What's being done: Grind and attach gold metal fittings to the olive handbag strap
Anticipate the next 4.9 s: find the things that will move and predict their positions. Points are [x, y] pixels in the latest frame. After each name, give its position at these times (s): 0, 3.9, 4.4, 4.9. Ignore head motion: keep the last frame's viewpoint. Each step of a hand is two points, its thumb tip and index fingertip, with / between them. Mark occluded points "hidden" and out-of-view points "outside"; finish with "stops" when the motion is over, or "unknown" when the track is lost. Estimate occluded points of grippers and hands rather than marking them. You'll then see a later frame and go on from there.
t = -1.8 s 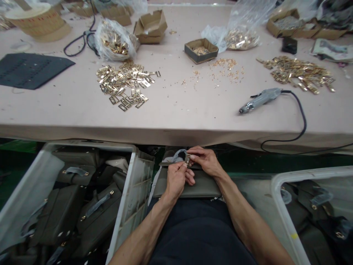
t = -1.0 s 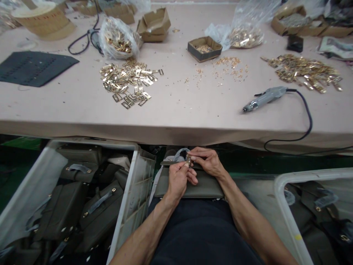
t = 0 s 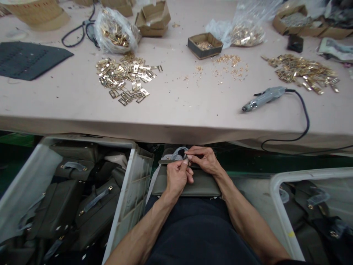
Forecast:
gray corded electric screwdriver: [265, 98] [281, 75] [281, 76] [298, 78]
olive handbag: [186, 180] hidden hidden [192, 169]
right hand: [189, 156]/[185, 154] [277, 66]/[282, 72] [276, 68]/[282, 72] [290, 70]/[296, 75]

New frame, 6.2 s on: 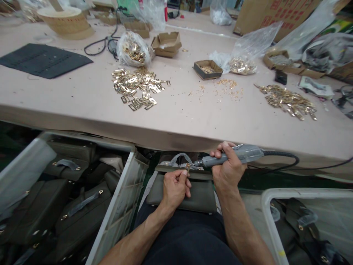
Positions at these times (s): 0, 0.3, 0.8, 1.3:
gray corded electric screwdriver: [231, 157] [230, 159] [219, 162] [213, 154]
right hand: [226, 143]/[228, 147] [220, 145]/[224, 147] [197, 158]/[203, 154] [188, 155]/[193, 152]

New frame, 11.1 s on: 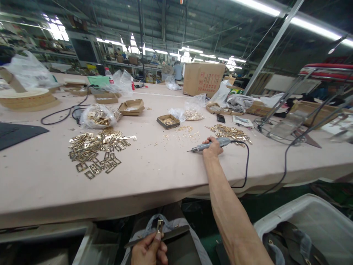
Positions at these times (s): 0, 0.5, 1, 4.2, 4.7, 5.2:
gray corded electric screwdriver: [212, 144] [212, 145] [211, 146] [205, 142] stops
olive handbag: [168, 250] [168, 250] [168, 250] hidden [165, 252] [165, 258]
right hand: [212, 137]/[214, 140] [211, 138]/[214, 141] [209, 138]/[214, 141] [203, 136]/[208, 138] stops

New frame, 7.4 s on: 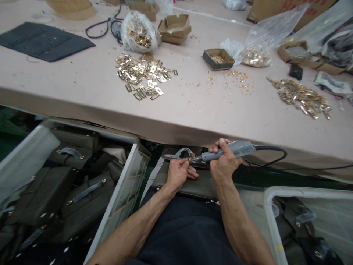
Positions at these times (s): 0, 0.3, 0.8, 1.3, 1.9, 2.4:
gray corded electric screwdriver: [226, 152] [227, 153] [226, 153] [226, 154] [223, 156] [218, 155]
right hand: [222, 139]/[225, 142] [222, 140]/[223, 143] [221, 141]/[223, 144] [221, 141]/[222, 144] [213, 142]/[215, 144] [202, 145]/[206, 145]

